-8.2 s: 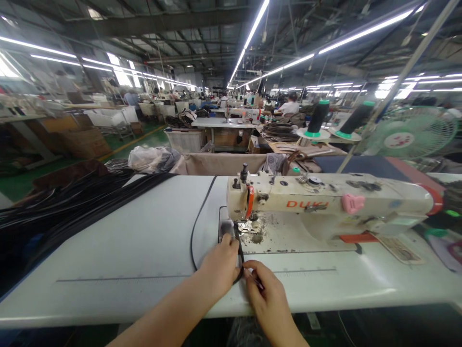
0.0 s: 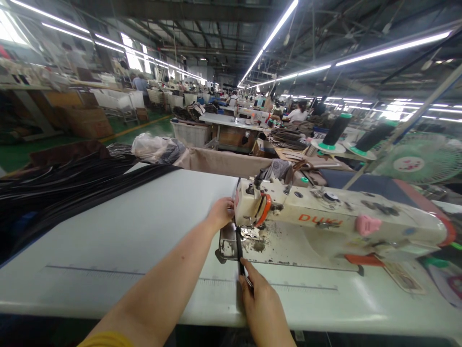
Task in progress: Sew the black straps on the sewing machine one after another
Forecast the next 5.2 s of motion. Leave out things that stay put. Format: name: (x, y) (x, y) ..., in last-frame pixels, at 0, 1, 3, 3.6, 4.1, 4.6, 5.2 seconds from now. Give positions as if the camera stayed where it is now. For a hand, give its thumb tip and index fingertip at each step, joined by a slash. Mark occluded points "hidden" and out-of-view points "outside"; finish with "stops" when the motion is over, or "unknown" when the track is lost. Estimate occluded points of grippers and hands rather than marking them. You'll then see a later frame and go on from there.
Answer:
black strap: (237, 189) (190, 209) hidden hidden hidden hidden hidden
black strap: (240, 258) (238, 245) hidden hidden (239, 234) (239, 242) (239, 238)
small thread snips: (249, 283) (217, 252) hidden hidden hidden hidden hidden
left hand: (234, 212)/(238, 211) (200, 232)/(197, 232) unknown
right hand: (245, 276)/(240, 259) (217, 251)/(211, 260) unknown

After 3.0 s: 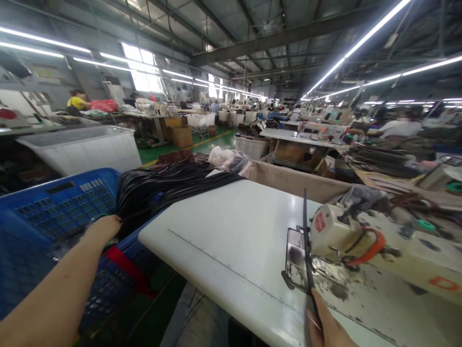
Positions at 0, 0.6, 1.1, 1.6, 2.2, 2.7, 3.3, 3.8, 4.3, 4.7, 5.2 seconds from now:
black strap: hidden hidden (309, 267) (309, 276) (309, 270) (309, 267) (307, 246) (307, 222) (307, 218) (306, 215) (290, 213)

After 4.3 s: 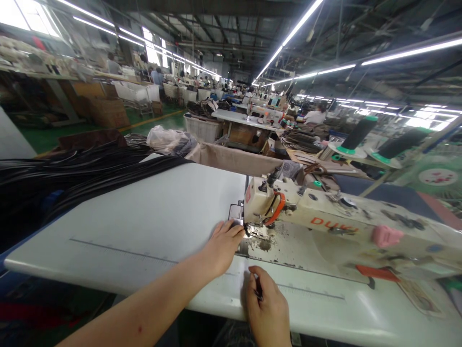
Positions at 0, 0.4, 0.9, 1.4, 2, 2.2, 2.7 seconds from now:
black strap: (245, 191) (246, 188) (232, 189) (225, 193) (223, 206) (225, 209) (201, 231)
left hand: (233, 244)/(246, 233) (242, 219)/(249, 219) (241, 224)/(242, 222) (236, 229)/(239, 229) (241, 243)/(242, 242) (241, 242)/(244, 244) (243, 278)/(247, 257)
right hand: (252, 276)/(249, 268) (253, 277)/(249, 270) (254, 279)/(250, 271) (253, 279)/(249, 272) (254, 280)/(249, 272) (256, 280)/(250, 273) (284, 308)/(274, 309)

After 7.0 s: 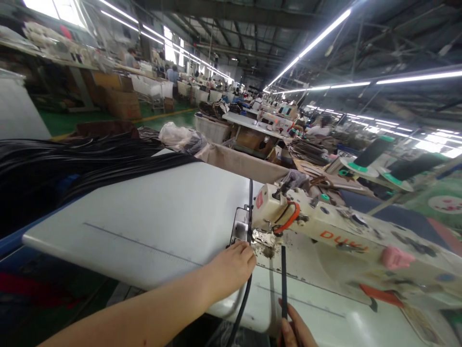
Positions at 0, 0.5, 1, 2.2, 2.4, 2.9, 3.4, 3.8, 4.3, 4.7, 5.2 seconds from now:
black strap: (250, 236) (249, 235) (249, 223) (252, 199) (252, 198) (254, 192) (253, 193) (250, 193) (229, 196) (210, 206) (192, 220)
black strap: hidden hidden (274, 283) (270, 295) (266, 296) (253, 282) (252, 277) (252, 271) (252, 253) stops
small thread snips: hidden hidden hidden hidden hidden (262, 302) (258, 294) (259, 290) (254, 273) (233, 253) (217, 249)
left hand: (249, 263)/(254, 258) (250, 264)/(254, 257) (251, 264)/(254, 255) (239, 248)/(250, 246) (240, 235)/(247, 234) (252, 222)/(255, 206) (252, 215)/(255, 211) (247, 210)/(247, 211) (239, 208)/(232, 209) (221, 226)/(214, 224) (199, 247)/(195, 244)

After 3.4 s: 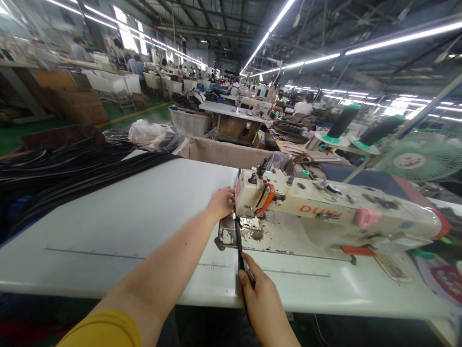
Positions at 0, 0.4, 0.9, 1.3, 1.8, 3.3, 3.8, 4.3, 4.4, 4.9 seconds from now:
black strap: (237, 180) (233, 182) (211, 188) (191, 202) (171, 221) hidden hidden hidden hidden hidden
black strap: (241, 262) (241, 256) (237, 240) (237, 240) (237, 240) hidden hidden hidden (237, 228) (238, 239)
small thread snips: (250, 276) (251, 272) (243, 258) (220, 244) (202, 243) hidden hidden hidden hidden hidden
left hand: (238, 202)/(242, 197) (233, 199)/(233, 200) (222, 198)/(216, 201) (204, 220)/(198, 220) (182, 245)/(179, 244) unknown
right hand: (243, 269)/(239, 252) (245, 265)/(244, 246) (239, 255)/(237, 249) (221, 242)/(216, 250) (203, 233)/(197, 248) unknown

